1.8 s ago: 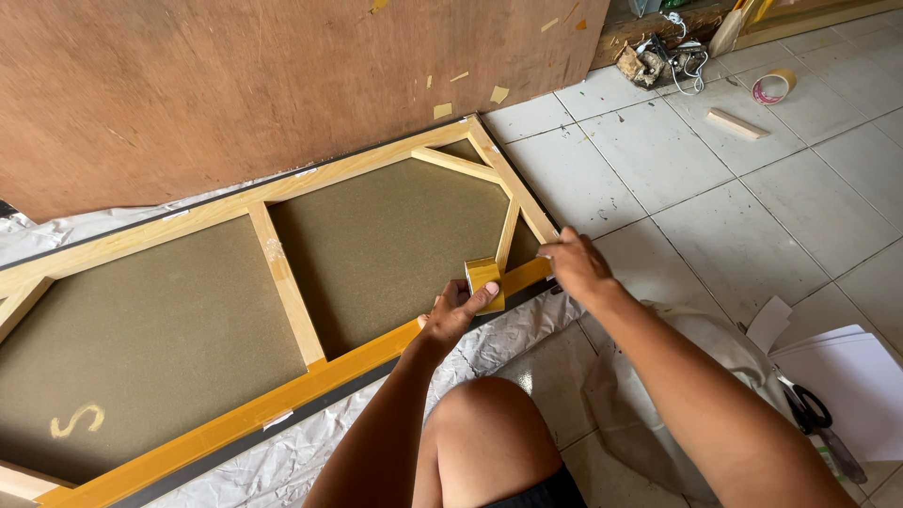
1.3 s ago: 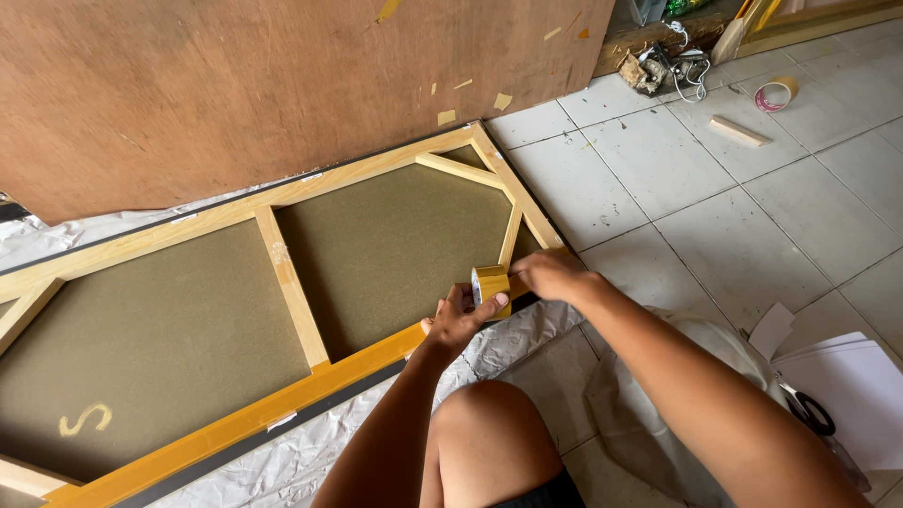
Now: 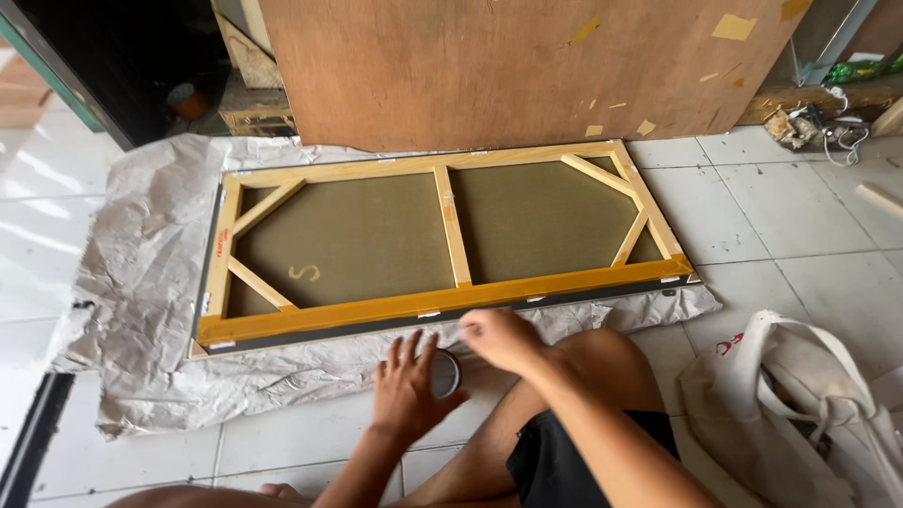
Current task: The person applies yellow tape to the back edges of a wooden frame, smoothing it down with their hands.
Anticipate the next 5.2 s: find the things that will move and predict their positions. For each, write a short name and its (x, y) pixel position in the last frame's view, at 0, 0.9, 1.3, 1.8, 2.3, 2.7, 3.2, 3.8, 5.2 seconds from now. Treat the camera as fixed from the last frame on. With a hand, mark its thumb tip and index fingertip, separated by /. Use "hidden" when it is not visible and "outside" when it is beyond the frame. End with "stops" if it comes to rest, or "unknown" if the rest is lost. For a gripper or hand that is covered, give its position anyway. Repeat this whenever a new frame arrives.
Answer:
tan tape roll with pink core: hidden hidden hidden (810, 390) (863, 424) (736, 362) (419, 327) (381, 337) (369, 316)
white canvas tote bag: (783, 416) (783, 416) (796, 427) (805, 420) (823, 449) (812, 429) (747, 390) stops
left hand: (467, 397)/(434, 334) (727, 456)/(761, 426) (747, 415)/(759, 360) (731, 441)/(782, 416) (800, 440)/(778, 364) (758, 371)/(751, 371) (424, 350)/(437, 327) (385, 355)/(391, 321) (385, 336)/(381, 304)
right hand: (463, 332)/(459, 328) (776, 454)/(774, 444) (813, 388)/(805, 382) (838, 377)/(845, 368) (886, 434)/(874, 406) (882, 409)/(867, 391) (431, 316)/(423, 294) (428, 326)/(420, 312) (452, 310)/(457, 313)

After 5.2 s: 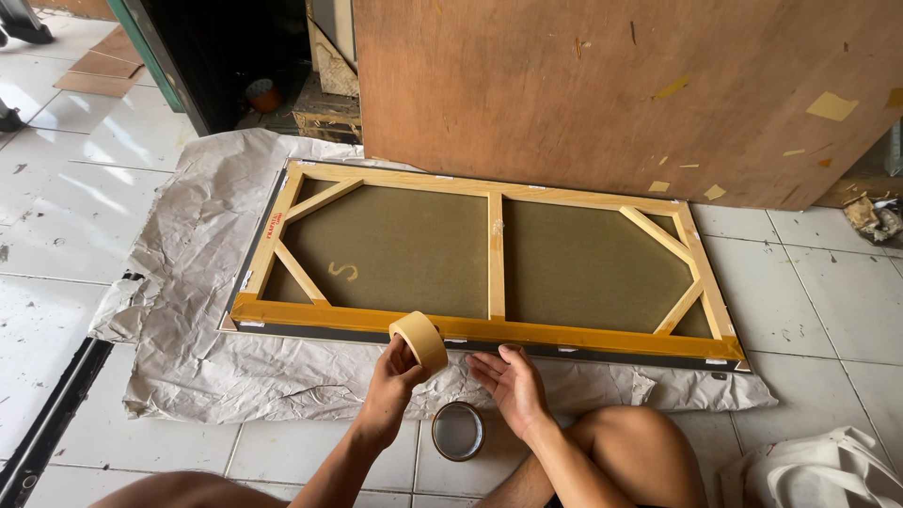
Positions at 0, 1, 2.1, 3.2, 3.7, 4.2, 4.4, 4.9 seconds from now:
tan tape roll with pink core: (419, 344) (446, 365) (396, 345) (388, 372) (397, 392) (372, 389) stops
left hand: (434, 369)/(434, 334) (449, 404)/(445, 389) (416, 372)/(400, 352) (408, 405)/(406, 391) (405, 404)/(387, 388) (248, 363)/(233, 356) (253, 369)/(234, 345) (247, 364)/(245, 341)
right hand: (499, 351)/(504, 354) (445, 401)/(458, 339) (480, 371)/(468, 354) (458, 359)/(462, 359) (450, 350)/(455, 351) (356, 337)/(368, 344) (341, 341)/(351, 341) (301, 341)/(292, 329)

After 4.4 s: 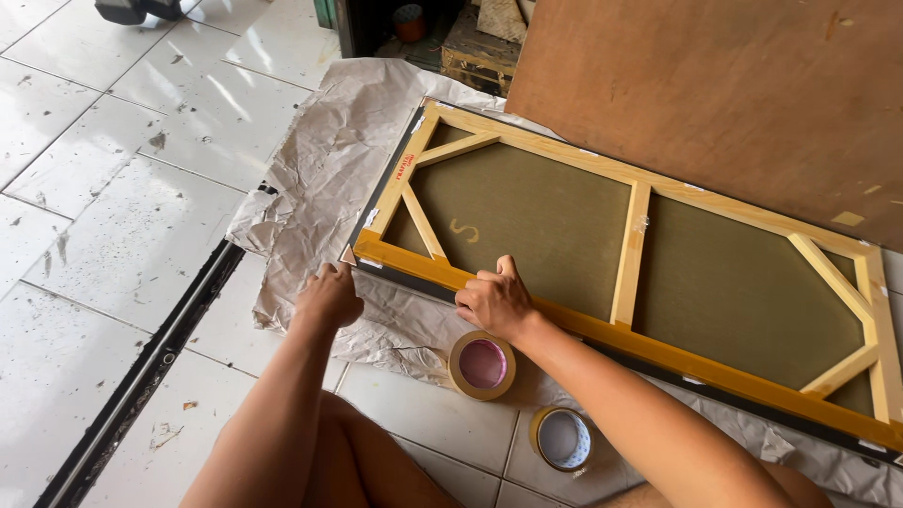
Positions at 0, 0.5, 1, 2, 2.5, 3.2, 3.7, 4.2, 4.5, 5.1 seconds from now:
left hand: (362, 306)/(347, 277) (361, 302)/(360, 277) (374, 286)/(371, 280) (334, 256)/(321, 268) (447, 273)/(447, 231) (774, 406)/(780, 385) (770, 425)/(775, 384) (770, 426)/(770, 377) (766, 429)/(766, 374) (773, 426)/(776, 380)
right hand: (458, 304)/(469, 308) (415, 292)/(410, 279) (412, 289)/(407, 251) (409, 290)/(409, 249) (644, 315)/(645, 309) (849, 451)/(850, 442) (850, 443)/(854, 441) outside/(871, 456) outside/(852, 458) (879, 462)/(850, 458)

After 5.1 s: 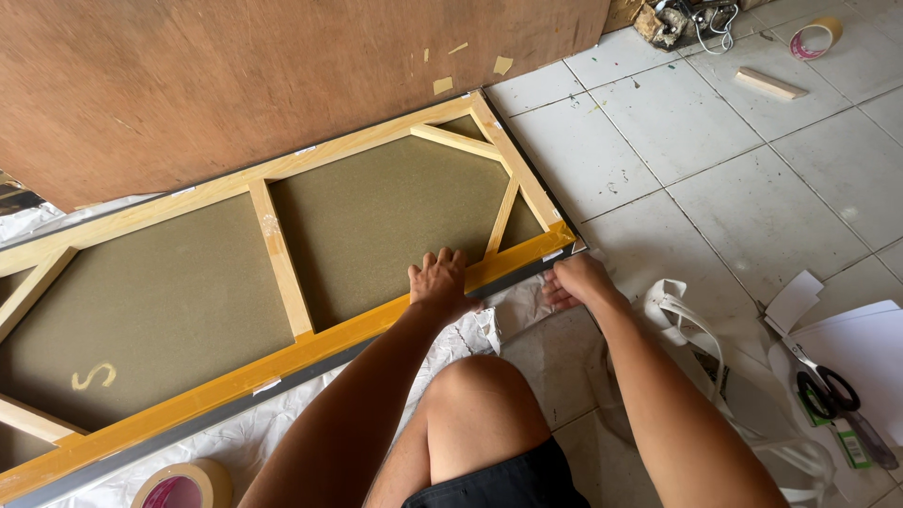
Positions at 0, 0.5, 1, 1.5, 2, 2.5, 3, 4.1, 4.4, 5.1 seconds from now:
left hand: (479, 309)/(461, 268) (354, 320)/(345, 300) (352, 364)/(337, 327) (350, 370)/(331, 326) (349, 368)/(335, 326) (341, 374)/(327, 321) outside/(185, 492) (269, 384)/(272, 392) (264, 400)/(273, 399) (296, 370)/(305, 366)
right hand: (556, 273)/(545, 282) (448, 235)/(435, 223) (415, 321)/(423, 327) (408, 323)/(408, 339) (377, 350)/(394, 342) (388, 320)/(377, 326) (307, 387)/(299, 381) (324, 364)/(312, 374) (315, 365)/(319, 371) (297, 366)/(286, 336)

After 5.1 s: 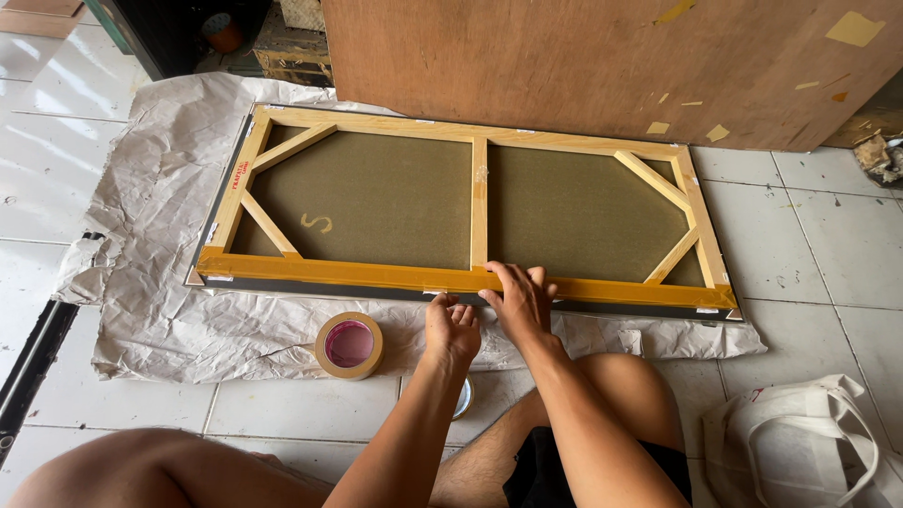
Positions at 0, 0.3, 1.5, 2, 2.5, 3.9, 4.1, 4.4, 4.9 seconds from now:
glossy yellow tape roll with white core: (460, 398) (460, 398) (460, 398) (433, 330) (435, 319) (410, 403) stops
tan tape roll with pink core: (348, 346) (348, 346) (348, 346) (348, 346) (348, 346) (443, 328) (433, 317) (426, 317) (434, 324)
left hand: (459, 298)/(456, 300) (436, 294)/(442, 305) (432, 338)/(435, 318) (432, 355)/(427, 354) (406, 364)/(409, 322) (434, 369)/(425, 362) (432, 355)/(428, 347) (436, 349)/(440, 335) (428, 349)/(434, 325)
right hand: (485, 291)/(487, 264) (483, 292)/(486, 267) (498, 291)/(496, 268) (444, 316)/(429, 299) (435, 333)/(448, 293) (476, 292)/(429, 333) (461, 298)/(432, 305) (432, 317)/(425, 297) (467, 296)/(423, 355)

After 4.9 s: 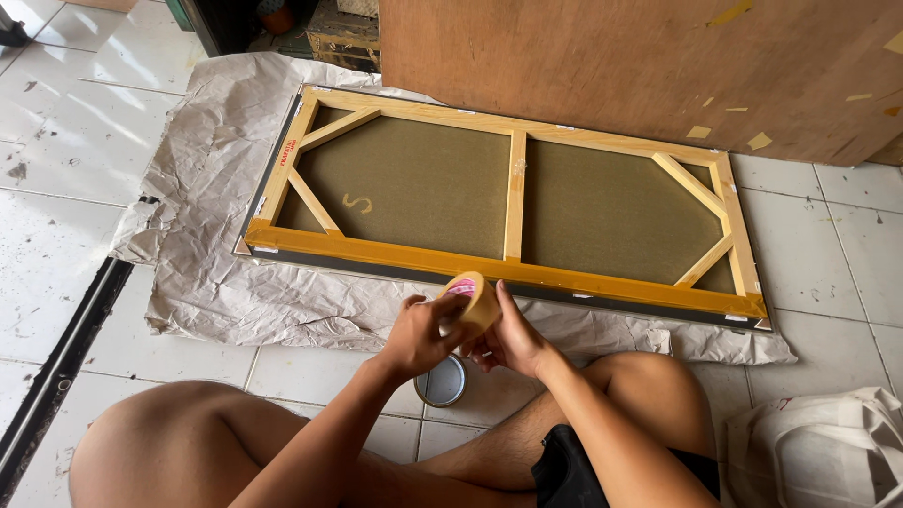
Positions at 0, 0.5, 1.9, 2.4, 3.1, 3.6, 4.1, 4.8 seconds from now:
tan tape roll with pink core: (470, 305) (467, 294) (472, 297) (467, 296) (452, 294) (444, 299) stops
left hand: (465, 327)/(470, 306) (468, 329)/(472, 280) (462, 335)/(475, 322) (462, 334)/(465, 323) (456, 323)/(443, 317) (455, 332)/(449, 318) (452, 331)/(450, 312) (456, 332)/(451, 301)
right hand: (503, 281)/(455, 335) (467, 320)/(480, 264) (471, 308)/(478, 260) (488, 287)/(475, 265) (458, 317)/(460, 289) (458, 323)/(469, 294) (460, 322)/(468, 287) (458, 321)/(467, 286)

